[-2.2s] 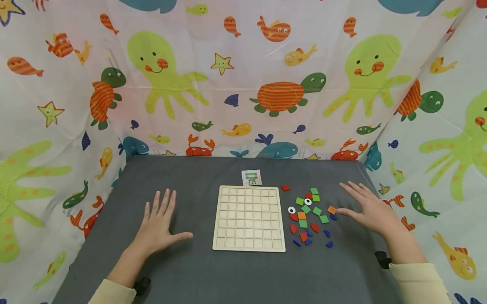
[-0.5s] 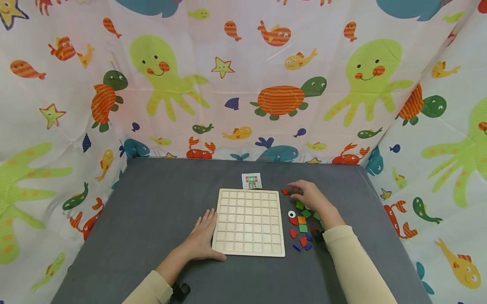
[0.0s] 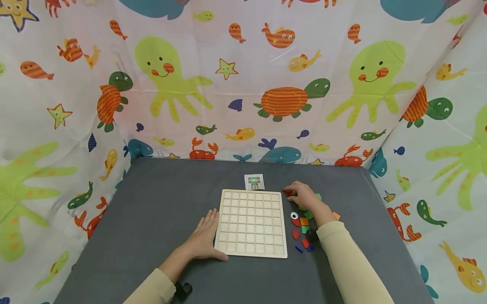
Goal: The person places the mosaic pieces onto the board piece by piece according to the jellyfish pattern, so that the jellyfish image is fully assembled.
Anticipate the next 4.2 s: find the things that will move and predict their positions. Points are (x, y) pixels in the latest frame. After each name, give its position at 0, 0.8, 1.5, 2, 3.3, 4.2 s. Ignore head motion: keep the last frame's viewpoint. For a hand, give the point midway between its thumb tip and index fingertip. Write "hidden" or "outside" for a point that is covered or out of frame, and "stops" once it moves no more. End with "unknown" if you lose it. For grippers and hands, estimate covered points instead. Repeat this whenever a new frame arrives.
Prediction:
red quarter-circle tile: (288, 193) (287, 193) (276, 196) (269, 201) (267, 205) (267, 205)
right hand: (287, 193) (287, 194) (275, 198) (267, 202) (286, 197) (321, 203)

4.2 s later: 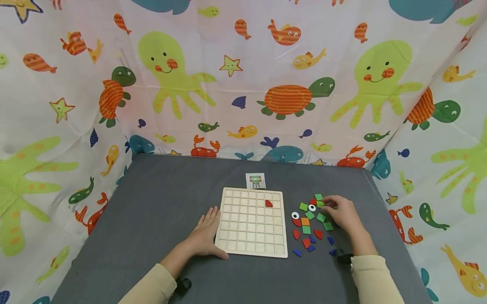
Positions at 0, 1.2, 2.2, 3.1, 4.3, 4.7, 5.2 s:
light green square tile: (320, 203) (321, 205) (302, 194) (275, 197) (261, 202) stops
right hand: (322, 203) (321, 206) (303, 196) (277, 197) (261, 203) (270, 198) (288, 194)

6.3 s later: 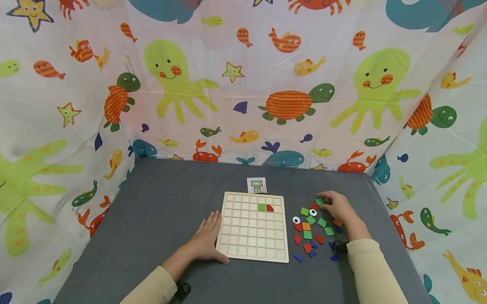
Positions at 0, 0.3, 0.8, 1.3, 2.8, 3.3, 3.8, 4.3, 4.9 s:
green square tile: (320, 202) (320, 203) (315, 199) (298, 195) (255, 203) (253, 206) stops
right hand: (319, 200) (320, 202) (316, 198) (299, 195) (256, 203) (253, 207) (260, 202) (276, 201) (291, 203)

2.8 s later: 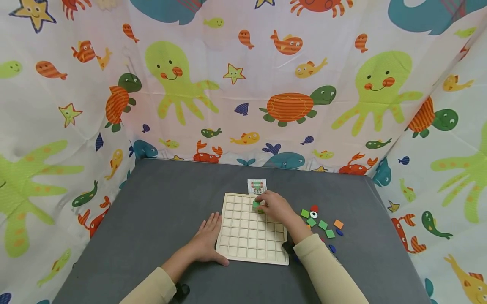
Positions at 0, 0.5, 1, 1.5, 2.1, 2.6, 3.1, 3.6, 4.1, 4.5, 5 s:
light green square tile: (305, 214) (305, 214) (305, 214) (305, 214) (305, 214) (305, 214) (304, 213) (299, 204) (287, 201) (275, 201) (261, 203)
right hand: (257, 205) (254, 209) (260, 203) (276, 202) (292, 205) (306, 209) (304, 213) (301, 206) (289, 202) (276, 202) (262, 203)

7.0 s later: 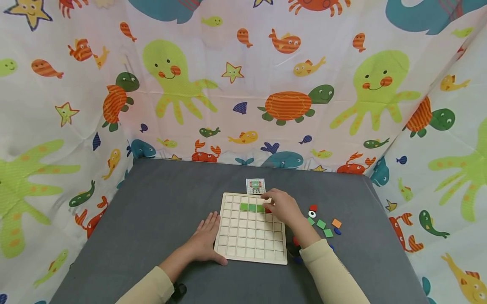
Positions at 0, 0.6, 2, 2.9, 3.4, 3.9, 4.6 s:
red quarter-circle tile: (314, 208) hidden (314, 207) (301, 199) (283, 198) (268, 198) (251, 201)
right hand: (263, 201) (288, 199) (314, 207) (303, 200) (284, 199) (270, 199) (254, 202)

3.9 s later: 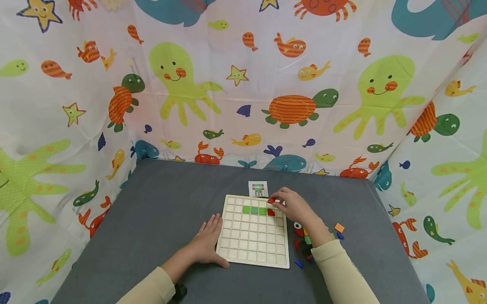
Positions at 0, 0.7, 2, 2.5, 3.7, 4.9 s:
red quarter-circle tile: (271, 200) (254, 204) (238, 209) stops
right hand: (273, 202) (256, 204) (239, 210) (249, 203) (301, 211) (330, 238)

